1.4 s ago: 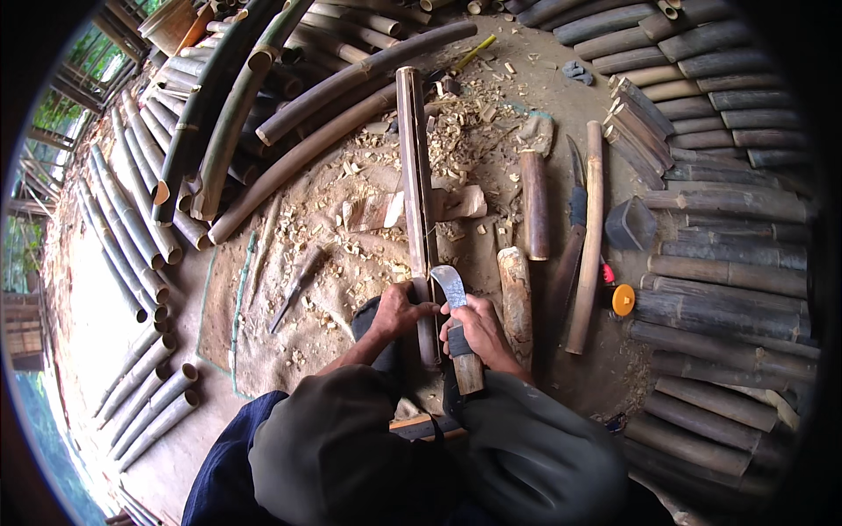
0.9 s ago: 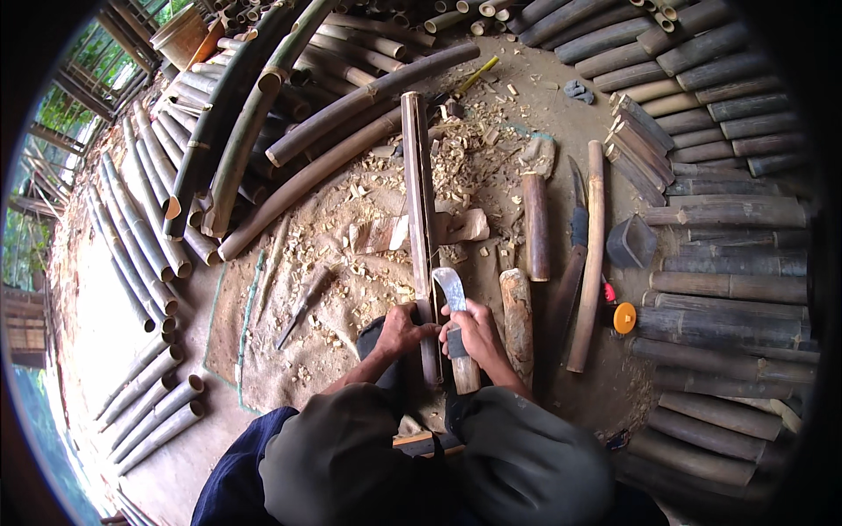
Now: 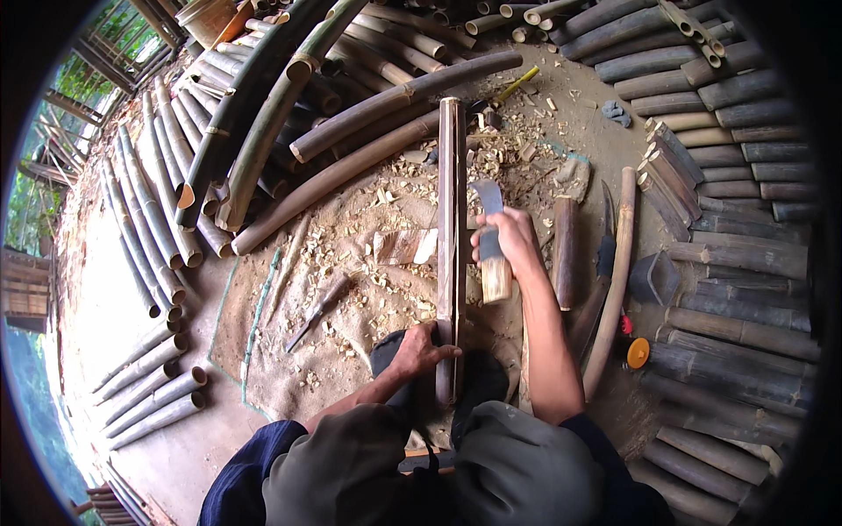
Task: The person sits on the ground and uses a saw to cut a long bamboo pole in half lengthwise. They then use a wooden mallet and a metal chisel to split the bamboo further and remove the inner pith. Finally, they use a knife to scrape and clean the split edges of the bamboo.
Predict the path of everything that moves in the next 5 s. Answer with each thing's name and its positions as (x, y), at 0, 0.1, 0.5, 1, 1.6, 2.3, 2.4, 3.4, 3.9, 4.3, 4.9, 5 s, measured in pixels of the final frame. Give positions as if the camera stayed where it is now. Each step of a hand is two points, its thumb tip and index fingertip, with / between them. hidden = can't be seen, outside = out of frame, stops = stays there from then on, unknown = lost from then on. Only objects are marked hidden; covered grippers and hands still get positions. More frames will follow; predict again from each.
curved knife with wrapped wooden handle: (491, 237) (495, 265) (485, 339) (480, 246) (477, 226) (480, 245) (478, 238) (485, 130) (479, 326) (476, 324) (465, 308) (465, 304)
right hand: (490, 218)/(478, 219) (492, 246)/(480, 245) (483, 327)/(472, 319) (475, 231)/(467, 226) (473, 206)/(468, 205) (478, 225)/(468, 221) (477, 219)/(467, 216) (479, 111)/(476, 117) (473, 337)/(481, 293) (472, 337)/(475, 291) (453, 306)/(472, 271) (452, 303)/(470, 266)

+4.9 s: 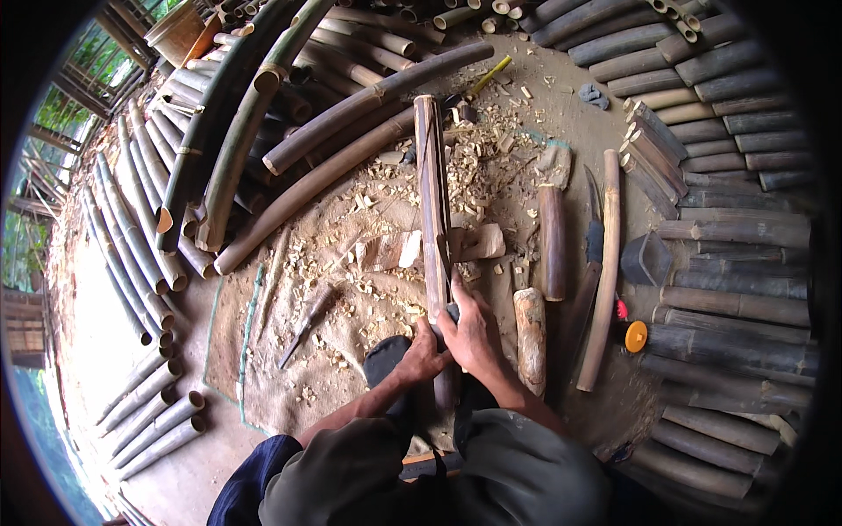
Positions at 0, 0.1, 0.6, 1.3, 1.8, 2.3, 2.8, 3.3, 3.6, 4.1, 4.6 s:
curved knife with wrapped wooden handle: (454, 309) (453, 305) (446, 254) (440, 138) (478, 358) (474, 380) (468, 366) (463, 364) (458, 330) (460, 226) (472, 365)
right hand: (441, 308)/(457, 270) (440, 305)/(455, 265) (435, 249)/(452, 215) (420, 135)/(431, 132) (466, 368)/(467, 348) (465, 385)/(472, 345) (456, 371)/(468, 331) (451, 370)/(462, 330) (445, 333)/(460, 301) (443, 243)/(463, 216) (461, 373)/(466, 350)

